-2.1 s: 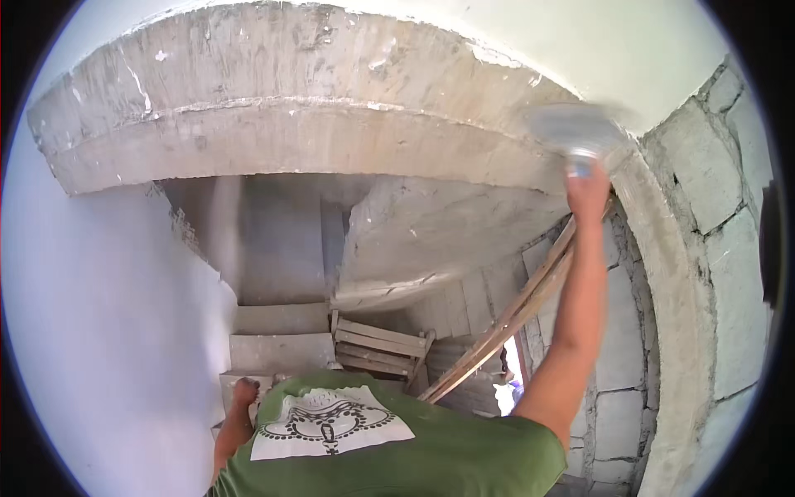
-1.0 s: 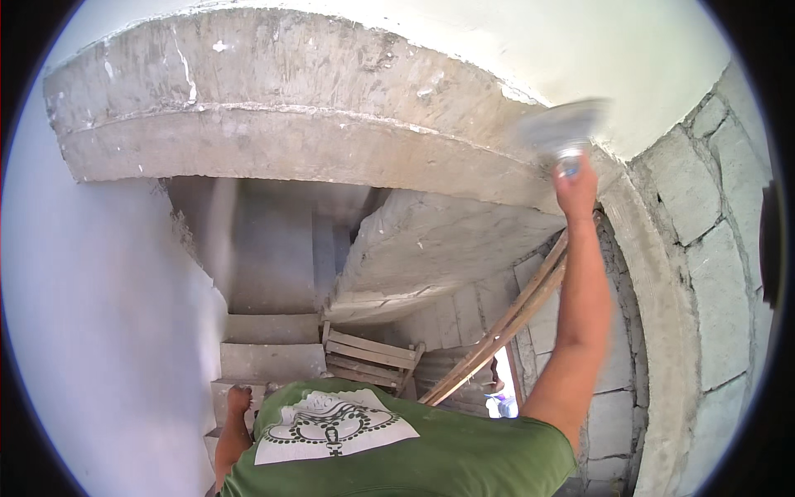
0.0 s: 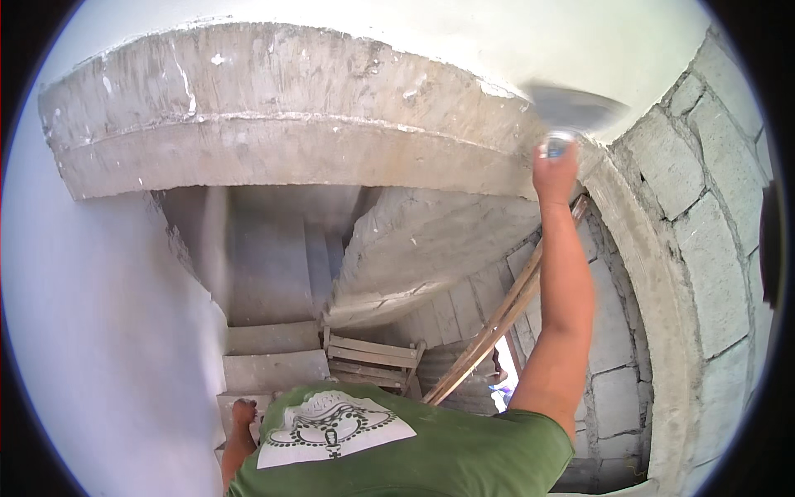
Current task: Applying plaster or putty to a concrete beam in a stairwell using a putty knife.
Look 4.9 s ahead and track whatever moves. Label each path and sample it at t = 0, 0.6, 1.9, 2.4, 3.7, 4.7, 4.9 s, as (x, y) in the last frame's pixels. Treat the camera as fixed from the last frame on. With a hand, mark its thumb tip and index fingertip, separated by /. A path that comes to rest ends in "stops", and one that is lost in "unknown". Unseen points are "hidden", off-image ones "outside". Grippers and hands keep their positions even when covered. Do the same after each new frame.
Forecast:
wide putty knife with blue handle: (569, 119) (554, 109) (444, 149) (470, 109) (433, 107) (331, 107) (345, 80)
left hand: (255, 403)/(254, 407) (254, 399)/(250, 404) (251, 401)/(248, 405) (242, 417)/(239, 414) (238, 426)/(236, 431) (263, 431)/(257, 437) (267, 429)/(259, 432)
right hand: (540, 144)/(558, 135) (522, 146)/(539, 131) (493, 155)/(501, 141) (483, 158)/(500, 146) (378, 171)/(391, 166) (377, 127)/(395, 111) (389, 107)/(405, 91)

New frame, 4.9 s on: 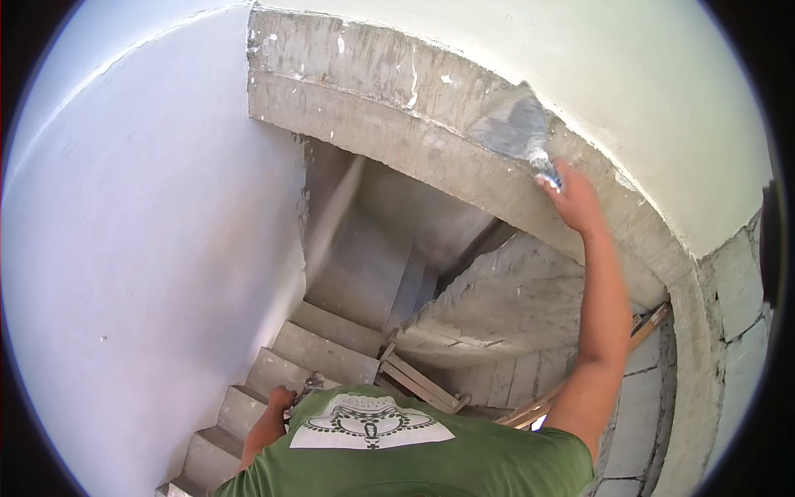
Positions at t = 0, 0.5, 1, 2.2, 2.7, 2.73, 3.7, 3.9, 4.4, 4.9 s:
wide putty knife with blue handle: (523, 138) (505, 168) (524, 134) (490, 123) (487, 76) (503, 67) (448, 75) (438, 93) (438, 83) (413, 80)
left hand: (296, 395)/(286, 394) (291, 389)/(281, 389) (295, 381)/(287, 383) (289, 379)/(282, 381) (288, 385)/(281, 387) (288, 386)/(281, 388) (284, 390)/(277, 392) stops
right hand: (549, 171)/(561, 162) (540, 186)/(552, 178) (545, 175)/(557, 166) (511, 161)/(525, 154) (497, 128)/(513, 126) (501, 119)/(517, 117) (479, 121)/(498, 113) (476, 125)/(496, 118) (467, 121)/(484, 111) (438, 116)/(458, 108)

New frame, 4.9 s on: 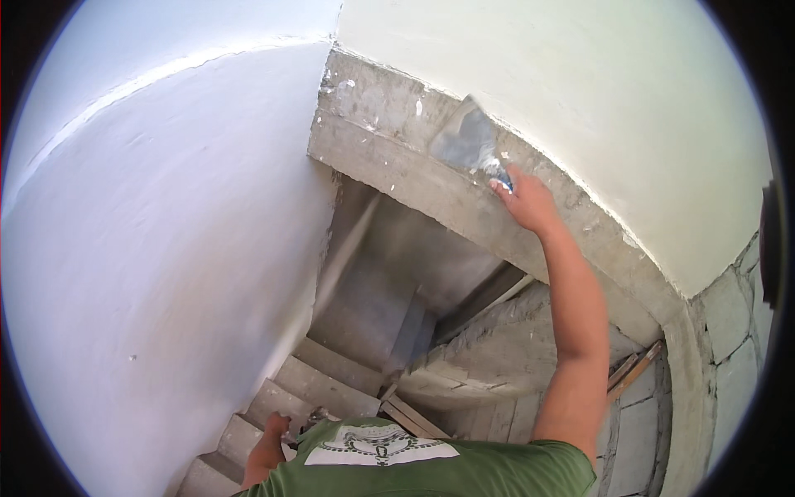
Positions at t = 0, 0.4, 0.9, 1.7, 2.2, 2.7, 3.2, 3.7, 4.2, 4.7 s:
wide putty knife with blue handle: (473, 147) (455, 144) (431, 126) (410, 79) (361, 105) (396, 57) (361, 107) (367, 132) (378, 104) (392, 107)
left hand: (291, 418)/(282, 420) (295, 418)/(285, 419) (295, 418)/(286, 418) (290, 420)/(280, 421) (287, 422)/(279, 426) (282, 425)/(274, 427) (279, 415)/(271, 419) (280, 432)/(274, 434) (279, 420)/(272, 423) (279, 430)/(273, 430)
right hand: (493, 182)/(507, 175) (473, 182)/(487, 175) (450, 161)/(466, 155) (421, 132)/(440, 126) (389, 137)/(407, 127) (391, 113)/(408, 108) (377, 142)/(393, 130) (398, 148)/(412, 136) (411, 119)/(421, 104) (421, 127)/(437, 115)

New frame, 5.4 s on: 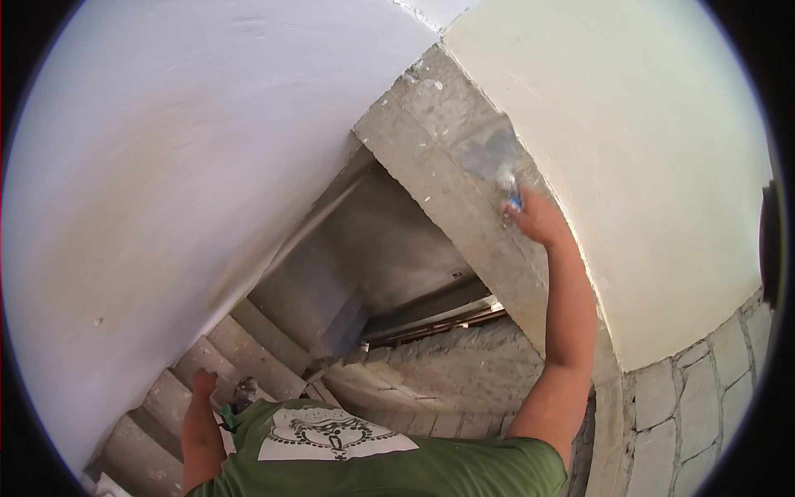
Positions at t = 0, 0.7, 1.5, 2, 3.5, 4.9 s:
wide putty knife with blue handle: (494, 159) (501, 178) (498, 186) (341, 342) (471, 260) (561, 233)
left hand: (216, 378)/(206, 372) (215, 391)/(209, 390) (229, 393)/(219, 387) (417, 116)/(398, 93) (444, 79)/(407, 84) (452, 82)/(413, 82)
right hand: (512, 197)/(524, 187) (509, 213)/(523, 206) (497, 229)/(510, 224) (342, 371)/(347, 375) (483, 293)/(487, 290) (553, 269)/(554, 266)

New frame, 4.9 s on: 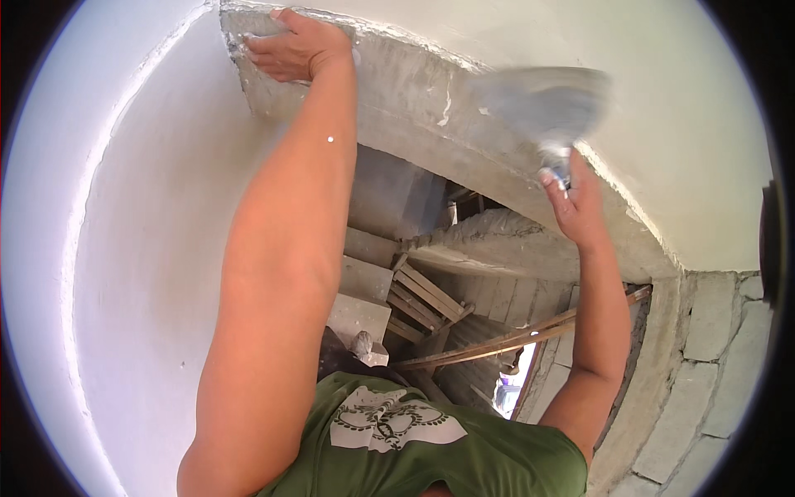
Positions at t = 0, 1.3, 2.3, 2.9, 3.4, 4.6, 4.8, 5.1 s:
wide putty knife with blue handle: (547, 118) (564, 119) (545, 126) (478, 204) (573, 164) (529, 201) (549, 202) (613, 189)
right hand: (533, 181)/(546, 166) (533, 186)/(546, 170) (537, 186)/(548, 162) (516, 223)/(526, 209) (530, 212)/(536, 202) (524, 227)/(532, 220) (522, 230)/(527, 221) (572, 211)/(577, 205)

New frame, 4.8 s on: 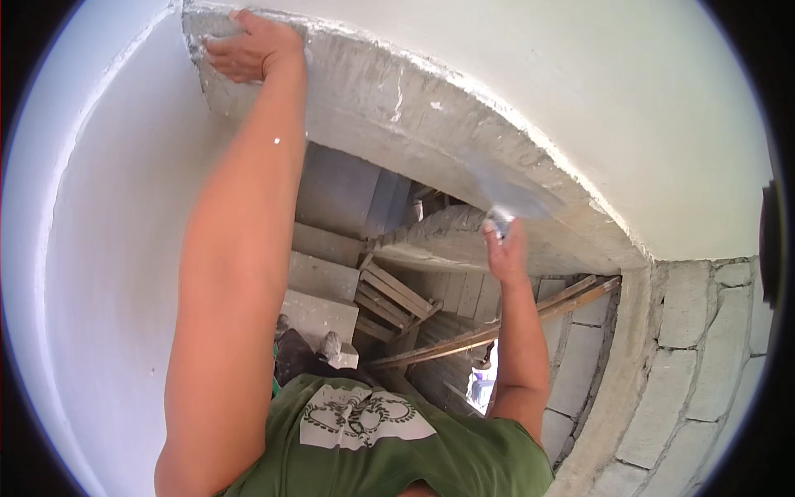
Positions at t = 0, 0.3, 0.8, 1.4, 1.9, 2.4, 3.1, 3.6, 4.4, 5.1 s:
wide putty knife with blue handle: (509, 198) (575, 183) (487, 210) (513, 169) (547, 179) (342, 309) (336, 344) (315, 306) outside (365, 21)
left hand: (236, 22)/(211, 52) (239, 19)/(216, 50) (242, 19)/(217, 50) (242, 14)/(217, 45) (232, 85)/(222, 82) (300, 398)/(301, 392) (332, 394)/(337, 384) (346, 361)/(345, 351) (278, 368)/(268, 367) (272, 353)/(266, 355)
right hand: (482, 226)/(487, 217) (532, 206)/(538, 199) (524, 222)/(531, 205) (523, 200)/(536, 185) (517, 223)/(535, 206) (373, 348)/(379, 334) (338, 394)/(353, 381) (348, 354)/(358, 340) (408, 86)/(432, 64) (403, 116)/(422, 88)

